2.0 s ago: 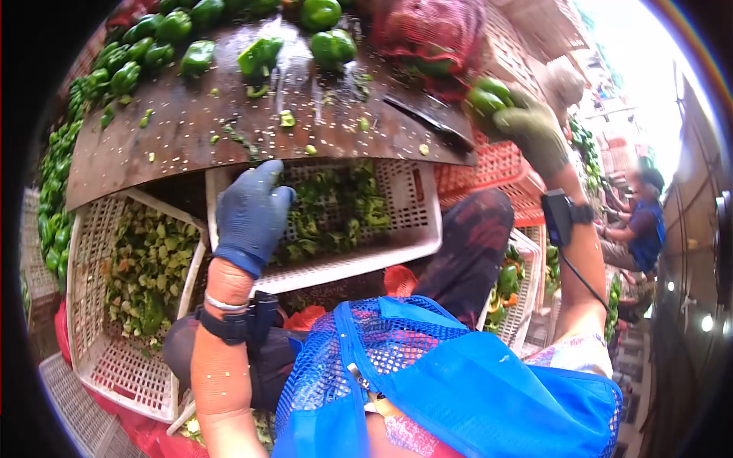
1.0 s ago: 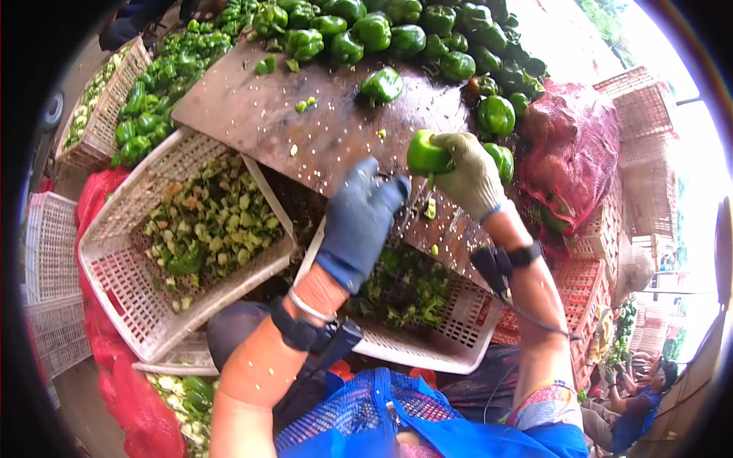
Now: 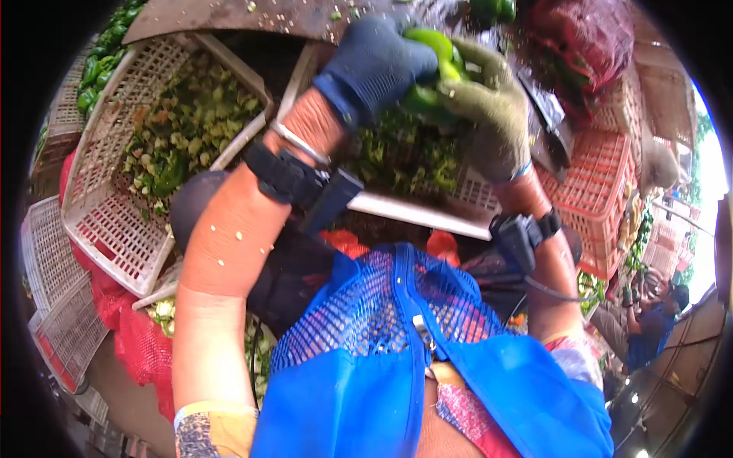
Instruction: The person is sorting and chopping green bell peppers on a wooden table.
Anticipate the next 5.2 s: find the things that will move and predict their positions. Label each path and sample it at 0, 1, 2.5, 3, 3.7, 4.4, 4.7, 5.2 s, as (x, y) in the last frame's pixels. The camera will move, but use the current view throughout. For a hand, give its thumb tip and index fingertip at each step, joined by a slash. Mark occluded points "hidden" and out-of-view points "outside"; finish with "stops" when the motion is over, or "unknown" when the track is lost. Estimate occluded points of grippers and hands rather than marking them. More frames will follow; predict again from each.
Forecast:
cut green bell pepper: (432, 69) (417, 74) (475, 96) (483, 108) (446, 130) hidden hidden hidden
green bell pepper: (493, 9) (493, 9) (493, 9) (493, 9) (493, 9) (475, 3) (461, 4) (496, 78)
left hand: (429, 65)/(432, 54) (401, 43)/(394, 42) (466, 92)/(464, 83) (465, 97)/(452, 45) (246, 35)/(239, 12) (381, 34)/(375, 7) (448, 43)/outside outside
right hand: (446, 86)/(448, 52) (453, 116)/(465, 84) (470, 103)/(467, 77) (488, 93)/(476, 73) (441, 149)/(443, 95) outside outside (543, 73)/(492, 39)

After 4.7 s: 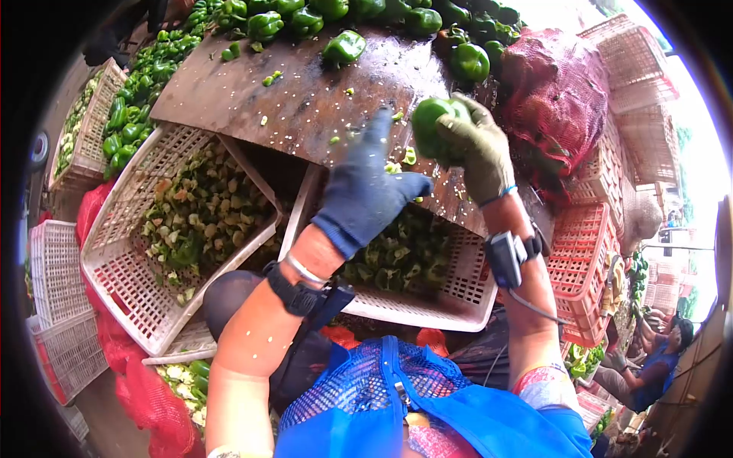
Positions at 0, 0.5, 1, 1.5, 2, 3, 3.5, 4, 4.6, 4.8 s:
green bell pepper: (439, 126) (466, 206) (441, 204) (422, 258) (417, 150) (408, 217) (431, 260) hidden hidden hidden
green bell pepper: (344, 48) (344, 48) (344, 48) (344, 48) (344, 48) (344, 48) (344, 48) (344, 48) (369, 124) (420, 173)
left hand: (422, 181)/(386, 115) (388, 124)/(396, 125) (442, 248)/(428, 229) (429, 321)/(432, 294) (335, 174)/(320, 140) (403, 208)/(393, 200) (218, 184)/(212, 160) (288, 161)/(284, 132) (351, 164)/(325, 115) (405, 201)/(396, 153)
right hand: (444, 116)/(453, 99) (502, 197)/(461, 167) (442, 201)/(437, 178) (413, 275)/(405, 238) (417, 139)/(406, 122) (404, 244)/(419, 195) (440, 248)/(432, 212) (361, 103)/(369, 80) (374, 110)/(367, 94) (413, 209)/(421, 151)

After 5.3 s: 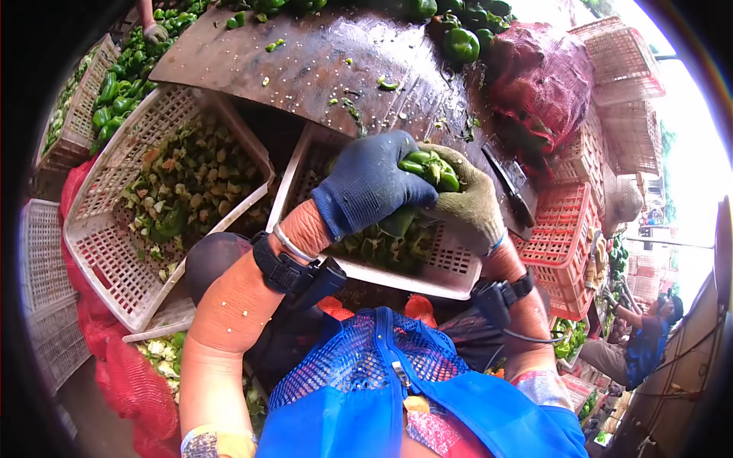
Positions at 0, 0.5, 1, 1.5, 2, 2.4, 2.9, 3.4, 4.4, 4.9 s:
green bell pepper: (426, 174) (419, 210) (445, 194) (422, 205) hidden hidden hidden hidden hidden hidden
green bell pepper: (460, 46) (460, 46) (460, 46) (460, 46) (440, 38) (402, 98) (404, 124) (453, 144) (426, 116) (411, 208)
left hand: (425, 195)/(417, 167) (431, 215)/(427, 195) (439, 213)/(437, 203) (299, 154)/(307, 118) (339, 122)/(338, 93) (406, 114)/(377, 94) (406, 124)/(398, 91) (445, 160)/(434, 122) (283, 101)/(282, 80) (405, 190)/(418, 162)
right hand: (416, 199)/(420, 148) (463, 212)/(458, 167) (443, 220)/(444, 157) (439, 217)/(407, 161) (439, 48)/(448, 33) (429, 102)/(437, 80) (484, 124)/(483, 104) (469, 163)/(472, 131) (422, 125)/(440, 106) (413, 196)/(401, 177)

